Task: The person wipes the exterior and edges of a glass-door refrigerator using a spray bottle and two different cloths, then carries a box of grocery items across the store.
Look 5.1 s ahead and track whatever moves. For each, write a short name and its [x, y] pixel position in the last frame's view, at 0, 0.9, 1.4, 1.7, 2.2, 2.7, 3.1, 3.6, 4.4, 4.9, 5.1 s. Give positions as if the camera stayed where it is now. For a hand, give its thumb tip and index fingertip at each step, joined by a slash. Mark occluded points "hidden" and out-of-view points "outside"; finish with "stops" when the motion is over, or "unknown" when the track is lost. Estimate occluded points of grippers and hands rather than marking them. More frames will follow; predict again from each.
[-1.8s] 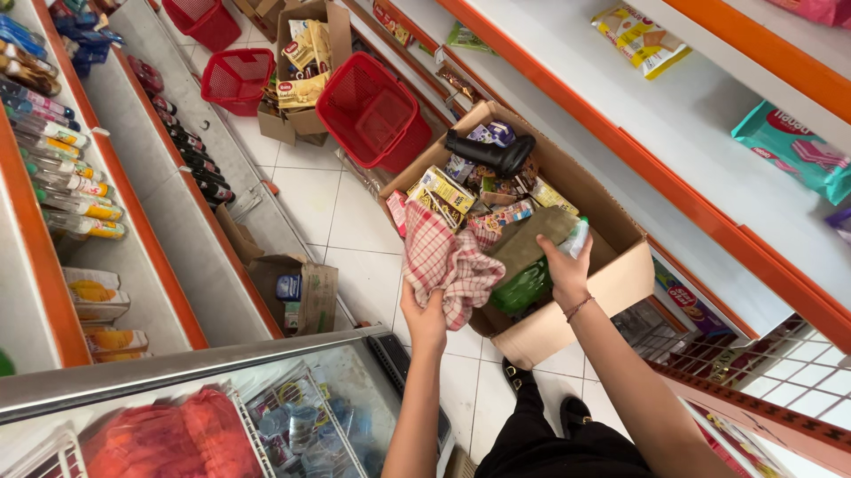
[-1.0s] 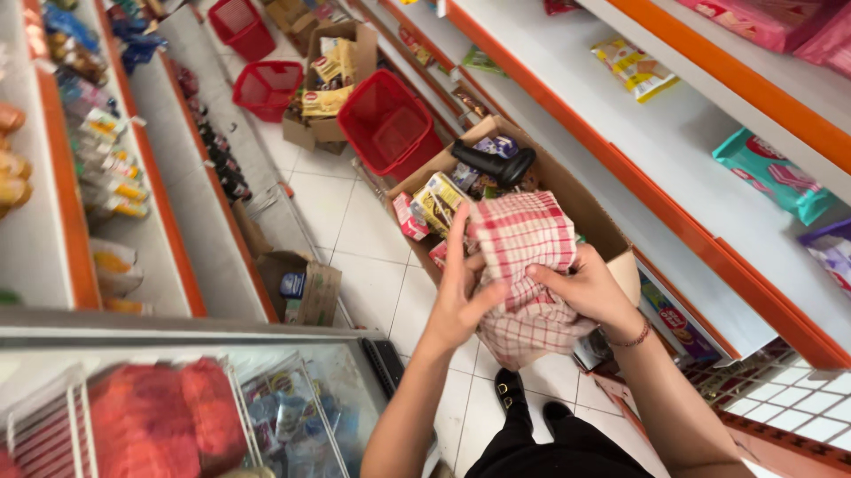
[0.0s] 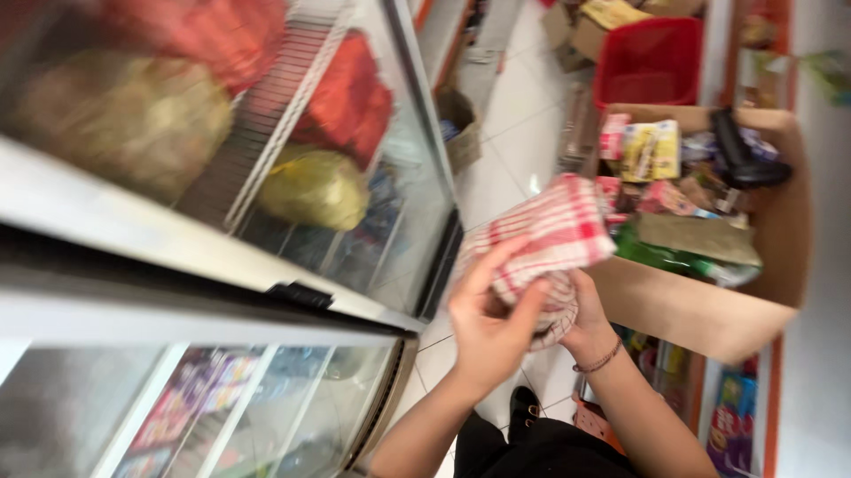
red and white checkered cloth: [543, 255] [10, 458] outside outside hidden hidden hidden hidden outside outside outside
left hand: [535, 285]/[519, 247] outside outside outside unknown
right hand: [563, 256]/[527, 249] [98, 378]/[82, 376] outside outside unknown

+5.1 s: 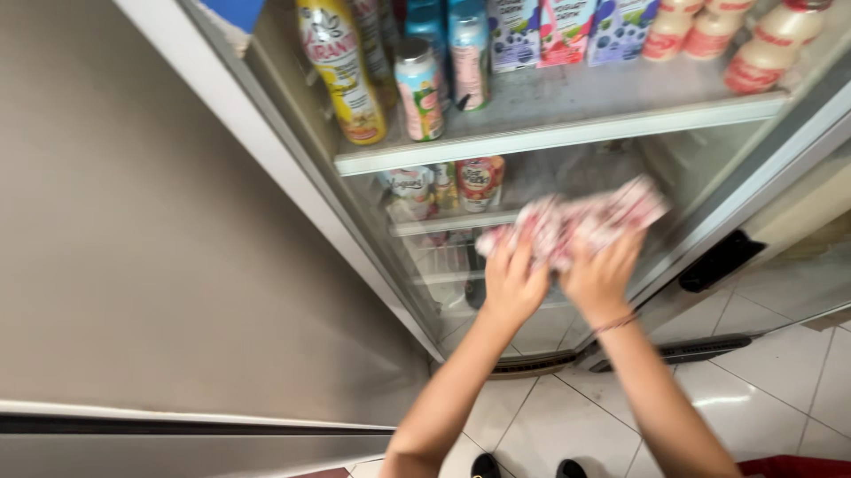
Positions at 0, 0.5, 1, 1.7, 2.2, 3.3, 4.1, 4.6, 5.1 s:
red and white checkered cloth: [574, 223] [663, 224] [756, 138] [528, 199] [396, 246] [511, 310] [594, 329] [597, 333] [565, 340]
left hand: [545, 253]/[544, 243] [637, 258]/[637, 248] [710, 201]/[702, 202] [492, 245]/[486, 245] [398, 269]/[367, 255] [503, 331]/[495, 323] [589, 339]/[594, 331] [584, 344]/[588, 335] [551, 354]/[552, 351]
right hand: [559, 248]/[578, 218] [633, 255]/[662, 219] [679, 200]/[743, 160] [494, 256]/[520, 227] [413, 279]/[412, 272] [508, 322]/[506, 311] [585, 326]/[602, 316] [580, 337]/[604, 328] [548, 347]/[565, 334]

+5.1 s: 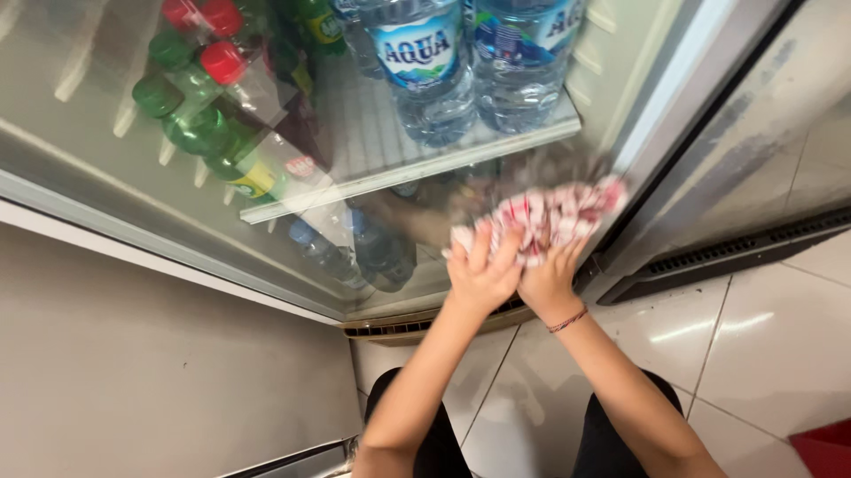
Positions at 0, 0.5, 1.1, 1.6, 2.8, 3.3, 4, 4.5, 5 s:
red and white checkered cloth: [545, 216] [456, 275] [242, 154] [298, 268] [443, 251] [541, 251] hidden hidden hidden
left hand: [515, 250]/[515, 242] [438, 292]/[434, 285] [216, 210]/[178, 201] [279, 289]/[253, 287] [425, 272]/[410, 258] [517, 280]/[522, 272] unknown
right hand: [512, 243]/[544, 205] [458, 295]/[461, 272] [248, 211]/[212, 179] [288, 300]/[278, 288] [431, 275]/[427, 265] [542, 260]/[555, 243] unknown

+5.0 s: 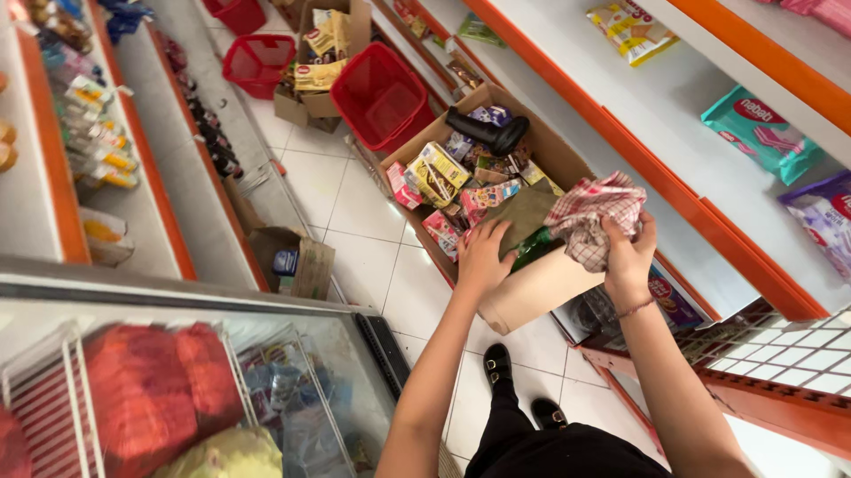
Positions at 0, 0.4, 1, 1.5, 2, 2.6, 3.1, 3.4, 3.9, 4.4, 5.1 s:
red and white checkered cloth: [597, 216] [596, 191] [538, 187] [552, 187] [552, 187] [552, 187] [552, 187] [552, 187] [559, 195] [545, 194] [536, 185]
olive green cloth: [521, 214] [514, 201] [465, 220] [569, 253] [580, 299] [535, 246] [506, 209] [506, 209] [502, 222] [486, 216] [497, 213]
cardboard box of mixed groceries: [495, 206] [495, 206] [495, 206] [495, 206] [495, 206] [495, 206] [495, 206] [495, 207] [497, 209] [479, 204] [469, 203]
left hand: [514, 256]/[508, 224] [487, 207]/[484, 195] [439, 219]/[448, 202] [470, 258]/[477, 250] [426, 272]/[429, 262] [391, 153]/[395, 144] [436, 134]/[439, 112] [429, 126]/[430, 111] [430, 128]/[426, 128] [421, 109]/[412, 112] [421, 113]/[413, 113]
right hand: [607, 217]/[627, 204] [598, 193]/[627, 179] [519, 215]/[530, 176] [578, 244]/[575, 233] [598, 269]/[586, 269] [555, 238]/[560, 231] [530, 214]/[564, 206] [535, 253]/[586, 257] [544, 262]/[554, 261] [526, 270]/[530, 268] [526, 259]/[529, 252]

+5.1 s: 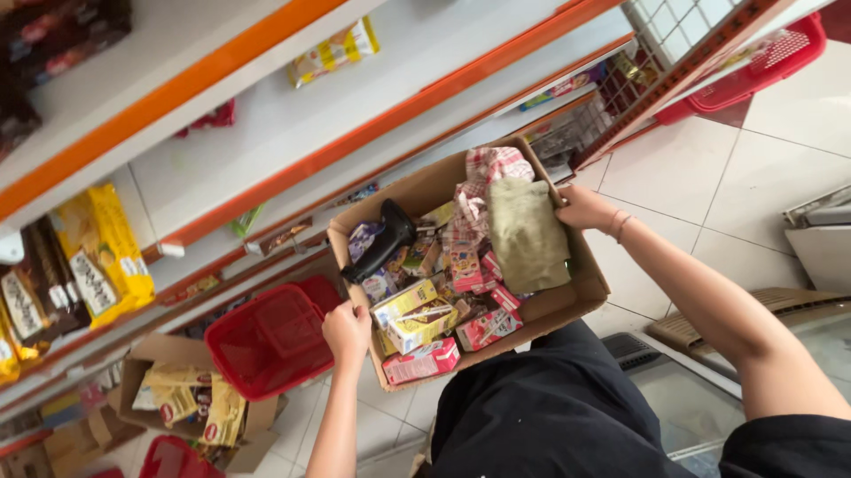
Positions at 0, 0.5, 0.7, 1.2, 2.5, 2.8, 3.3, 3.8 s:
red and white checkered cloth: [484, 186] [469, 162] [455, 161] [496, 166] [476, 162] [474, 162] [476, 161] [470, 166]
olive green cloth: [528, 235] [523, 218] [511, 214] [538, 226] [514, 215] [513, 215] [511, 219] [508, 224]
cardboard box of mixed groceries: [468, 263] [447, 248] [439, 246] [469, 250] [466, 233] [464, 235] [468, 241] [460, 236]
left hand: [362, 304]/[358, 313] [347, 307]/[344, 321] [340, 309]/[337, 319] [362, 289]/[359, 302] [374, 288]/[371, 293] [367, 275]/[351, 263] [365, 250]/[347, 243] [410, 197]/[411, 161]
right hand: [560, 211]/[547, 207] [553, 192]/[538, 178] [545, 191]/[525, 175] [572, 203]/[555, 190] [550, 189]/[550, 161] [550, 189]/[552, 167] [546, 191]/[552, 174] [557, 214]/[558, 195]

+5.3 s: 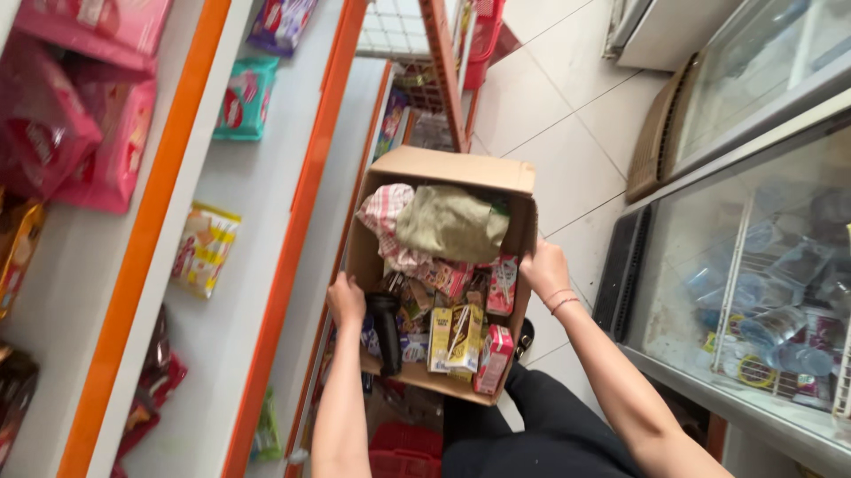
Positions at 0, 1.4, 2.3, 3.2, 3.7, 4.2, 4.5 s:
red and white checkered cloth: [388, 220] [477, 100] [544, 31] [558, 3] outside outside outside
olive green cloth: [452, 223] [546, 105] [615, 30] outside outside outside outside
green spray bottle: hidden [588, 85] outside outside outside outside outside
cardboard box of mixed groceries: [441, 276] [522, 156] [582, 75] [605, 28] outside outside outside
left hand: [351, 275]/[348, 277] [435, 163]/[433, 160] [492, 84]/[491, 79] [512, 54]/[509, 47] outside outside outside
right hand: [527, 248]/[527, 245] [613, 139]/[626, 125] [677, 64]/[682, 58] [700, 13]/[708, 1] outside outside outside

